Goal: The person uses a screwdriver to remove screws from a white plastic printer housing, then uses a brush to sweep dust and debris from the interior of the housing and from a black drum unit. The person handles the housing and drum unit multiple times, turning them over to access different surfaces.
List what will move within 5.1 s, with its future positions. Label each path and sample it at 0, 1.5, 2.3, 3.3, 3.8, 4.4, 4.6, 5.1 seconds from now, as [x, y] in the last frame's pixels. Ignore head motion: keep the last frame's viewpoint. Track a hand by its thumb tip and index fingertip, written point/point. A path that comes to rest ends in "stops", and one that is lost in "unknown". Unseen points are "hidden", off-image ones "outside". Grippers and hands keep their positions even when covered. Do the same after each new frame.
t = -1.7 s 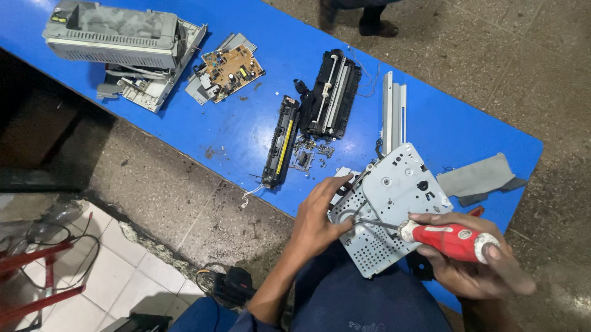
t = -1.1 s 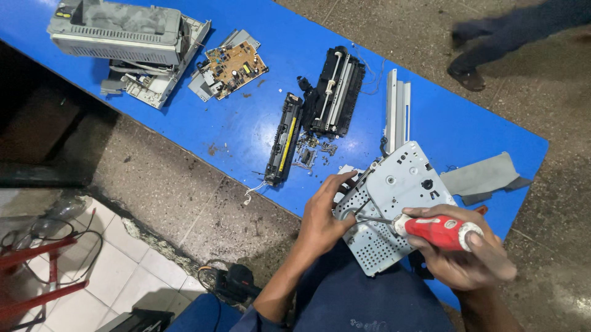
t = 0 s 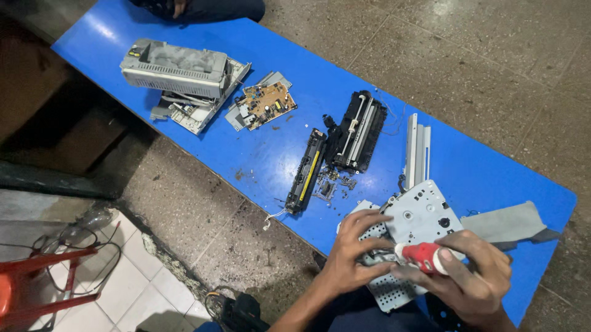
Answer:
red and white screwdriver: [417, 255] [405, 262] [400, 250] [403, 249] [394, 256] [402, 249] [404, 246] [411, 244]
perforated pale metal printer chassis: [411, 231] [405, 233] [413, 231] [419, 222] [420, 221] [412, 224] [405, 222] [406, 224]
left hand: [388, 267]/[387, 247] [386, 269]/[383, 246] [389, 269]/[395, 250] [382, 254]/[380, 242] [373, 263]/[382, 248] [373, 267]/[383, 248] [337, 228]/[337, 216] [357, 259]/[363, 239]
right hand: [400, 271]/[437, 243] [404, 281]/[402, 253] [416, 274]/[397, 248] [399, 284]/[394, 241] [421, 291]/[407, 270] [389, 276]/[404, 253] [416, 282]/[404, 254] [425, 288]/[407, 255]

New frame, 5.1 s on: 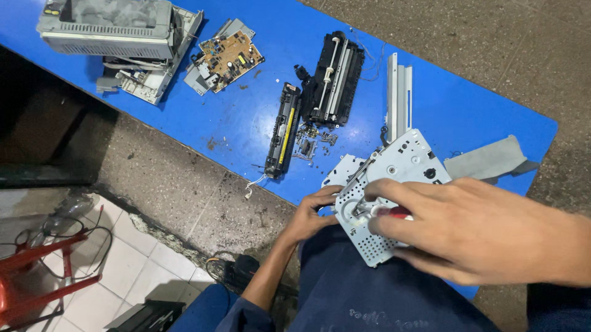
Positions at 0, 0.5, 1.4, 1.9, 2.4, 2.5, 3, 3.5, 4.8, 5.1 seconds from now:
red and white screwdriver: [392, 214] [383, 221] [390, 207] [375, 217] [390, 213] [390, 233] [390, 216] [386, 218] [377, 215] [374, 213]
right hand: [408, 261]/[387, 228] [420, 257]/[390, 233] [410, 233]/[393, 205] [384, 239]/[401, 219] [391, 256]/[369, 211] [431, 272]/[393, 243] [421, 254]/[391, 224] [429, 241]/[391, 225] [426, 236]/[409, 226] [419, 232]/[404, 221]

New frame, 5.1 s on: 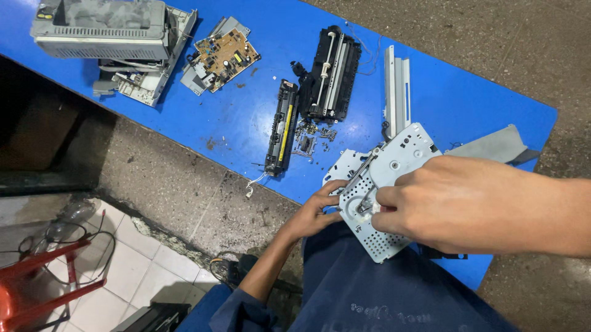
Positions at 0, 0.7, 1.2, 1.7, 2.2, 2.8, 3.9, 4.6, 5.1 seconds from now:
red and white screwdriver: [379, 209] [378, 215] [379, 210] [382, 217] [391, 229] [435, 230] [512, 213] [466, 208] [464, 243]
perforated pale metal printer chassis: [386, 183] [385, 179] [388, 182] [390, 171] [393, 194] [398, 201] stops
left hand: [346, 219]/[355, 200] [345, 217]/[353, 199] [346, 217]/[355, 200] [342, 212]/[349, 195] [349, 220]/[362, 198] [328, 185]/[326, 164] [316, 155]/[315, 149] [344, 211]/[356, 212] [332, 193]/[350, 193]
right hand: [425, 227]/[409, 216] [422, 226]/[416, 219] [422, 227]/[406, 219] [385, 224]/[373, 194] [419, 253]/[389, 239] [466, 237]/[441, 215] [518, 204]/[505, 189] [484, 193]/[459, 195] [495, 255]/[503, 232]

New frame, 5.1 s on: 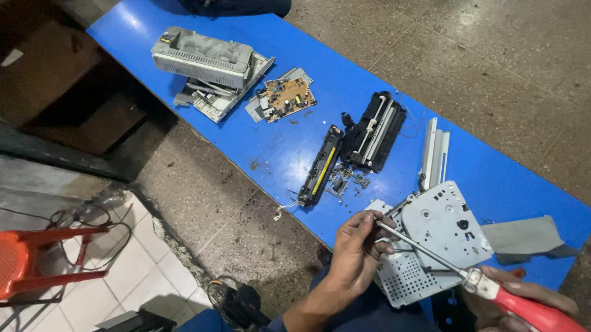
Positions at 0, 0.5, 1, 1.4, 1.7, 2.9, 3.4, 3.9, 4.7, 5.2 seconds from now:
red and white screwdriver: [480, 284] [464, 279] [454, 264] [473, 270] [489, 274] [414, 270] [404, 263] [398, 263] [398, 258] [397, 263]
perforated pale metal printer chassis: [428, 242] [428, 242] [428, 242] [428, 242] [428, 242] [417, 228] [423, 224] [418, 221] [419, 221] [417, 226]
left hand: [366, 214]/[381, 218] [364, 210]/[375, 205] [356, 205]/[370, 208] [371, 212]/[386, 213] [360, 215]/[377, 201] [388, 259]/[385, 246] [385, 257]/[384, 246] [383, 256]/[381, 245] [389, 265]/[385, 245] [390, 261]/[388, 248]
right hand: [509, 298]/[518, 281] [499, 297]/[489, 278] [483, 285]/[481, 268] [496, 267]/[499, 248] [502, 289]/[519, 271] [389, 286]/[431, 251] [381, 287]/[385, 240] [391, 292]/[402, 250] [393, 279]/[384, 251] [411, 287]/[392, 241]

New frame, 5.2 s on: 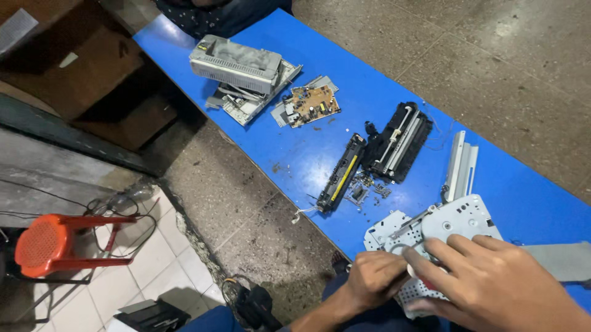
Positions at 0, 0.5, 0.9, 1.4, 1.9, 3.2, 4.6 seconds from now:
red and white screwdriver: [417, 275] [410, 265] [415, 269] outside outside [494, 321] [494, 321]
perforated pale metal printer chassis: [441, 240] [442, 237] [438, 240] [424, 242] [400, 245] [399, 238] [446, 246]
left hand: [411, 273]/[409, 260] [405, 276]/[402, 247] [397, 252]/[393, 214] [397, 246]/[383, 208] [450, 325]/[458, 313] [421, 302]/[419, 288] outside
right hand: [431, 301]/[413, 252] [436, 299]/[417, 270] [424, 302]/[406, 266] outside outside/[500, 330] [432, 310]/[429, 292] outside

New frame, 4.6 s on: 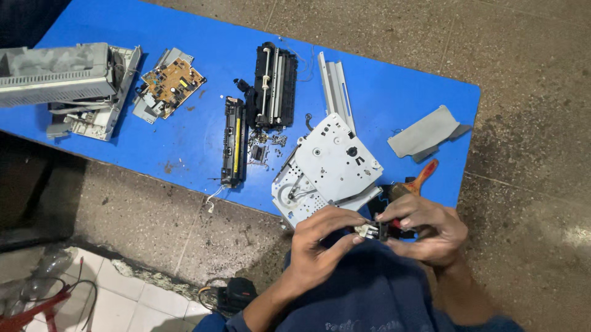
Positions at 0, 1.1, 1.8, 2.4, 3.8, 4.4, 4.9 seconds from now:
small black and white plastic component: [373, 231] [398, 216] [399, 213] [405, 206] [415, 206] [400, 202] [343, 225]
left hand: [360, 238]/[361, 222] [383, 223]/[381, 210] [381, 216]/[378, 203] [390, 210]/[386, 189] [402, 215]/[403, 201] [387, 210]/[383, 185] [336, 230]/[329, 213]
right hand: [385, 241]/[405, 218] [409, 226]/[447, 209] [414, 223]/[452, 204] [422, 218]/[442, 194] [416, 216]/[449, 192] [404, 210]/[442, 192] [350, 238]/[354, 223]

